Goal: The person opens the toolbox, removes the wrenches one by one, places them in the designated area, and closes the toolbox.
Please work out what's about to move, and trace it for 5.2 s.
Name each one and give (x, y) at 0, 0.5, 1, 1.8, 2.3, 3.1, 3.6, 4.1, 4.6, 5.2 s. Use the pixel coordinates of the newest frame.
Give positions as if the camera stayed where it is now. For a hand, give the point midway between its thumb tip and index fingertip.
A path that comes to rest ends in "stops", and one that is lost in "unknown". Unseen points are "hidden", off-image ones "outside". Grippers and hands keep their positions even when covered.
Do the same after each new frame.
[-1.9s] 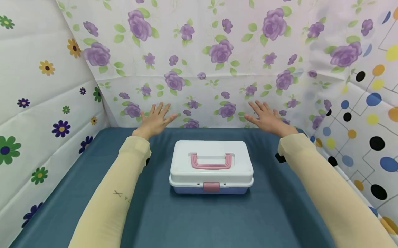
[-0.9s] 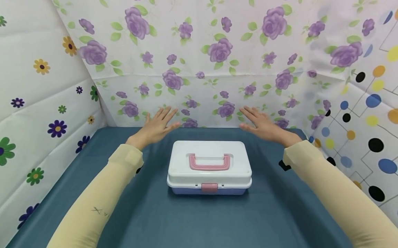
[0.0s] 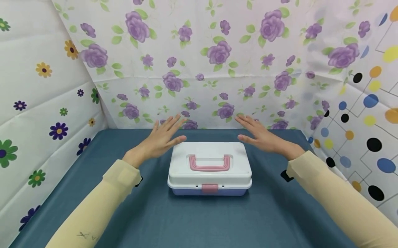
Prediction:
right hand: (233, 127) (230, 131) (225, 138) (214, 160) (208, 174) (207, 185) (207, 190) stops

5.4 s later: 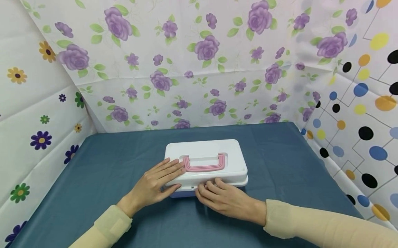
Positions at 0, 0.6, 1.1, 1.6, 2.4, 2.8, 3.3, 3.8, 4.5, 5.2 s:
right hand: (199, 193) (198, 192) (198, 192) (198, 194) (197, 195) (198, 196) (199, 199) (201, 211) (208, 215) (210, 211)

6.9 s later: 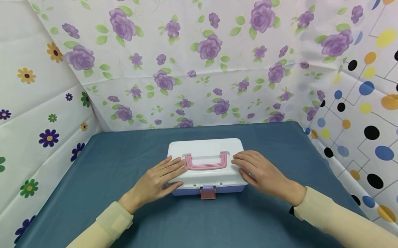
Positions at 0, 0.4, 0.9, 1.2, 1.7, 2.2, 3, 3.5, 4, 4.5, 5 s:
left hand: (183, 175) (182, 175) (181, 175) (177, 176) (175, 176) (174, 173) (173, 170) (173, 167) (173, 167) (171, 164) (171, 159)
right hand: (232, 166) (237, 164) (239, 168) (238, 168) (238, 168) (239, 165) (239, 163) (239, 160) (239, 153) (239, 158) (241, 152)

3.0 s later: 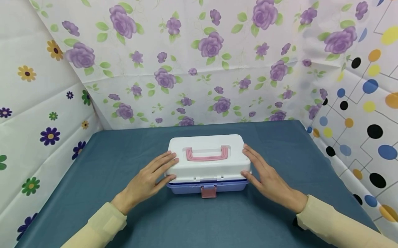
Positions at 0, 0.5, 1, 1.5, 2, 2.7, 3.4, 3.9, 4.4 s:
white and purple plastic toolbox: (208, 165) (209, 164) (208, 163) (207, 163) (208, 162) (208, 161) (208, 159) stops
left hand: (174, 168) (174, 166) (174, 166) (172, 163) (171, 158) (170, 152) (169, 143) (168, 136) (167, 135)
right hand: (240, 162) (240, 159) (240, 152) (240, 157) (242, 151) (241, 145) (242, 137) (242, 130) (243, 130)

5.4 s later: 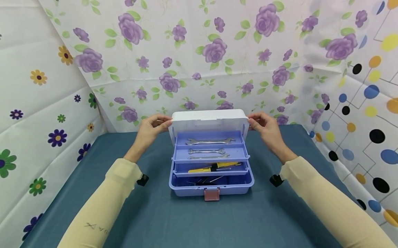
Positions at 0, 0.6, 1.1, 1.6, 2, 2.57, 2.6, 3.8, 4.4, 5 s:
left hand: (170, 121) (168, 120) (169, 119) (169, 121) (170, 121) (170, 121) (170, 121) (172, 123) (174, 126) (175, 129)
right hand: (245, 119) (244, 118) (243, 119) (242, 119) (241, 117) (240, 120) (240, 120) (239, 124) (237, 125) (237, 127)

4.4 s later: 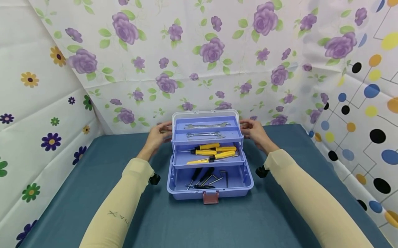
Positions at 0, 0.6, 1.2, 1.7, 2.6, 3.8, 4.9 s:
left hand: (171, 127) (172, 130) (173, 132) (174, 134) (173, 135) (167, 130) (170, 157)
right hand: (236, 126) (235, 128) (235, 130) (234, 133) (235, 132) (237, 119) (228, 116)

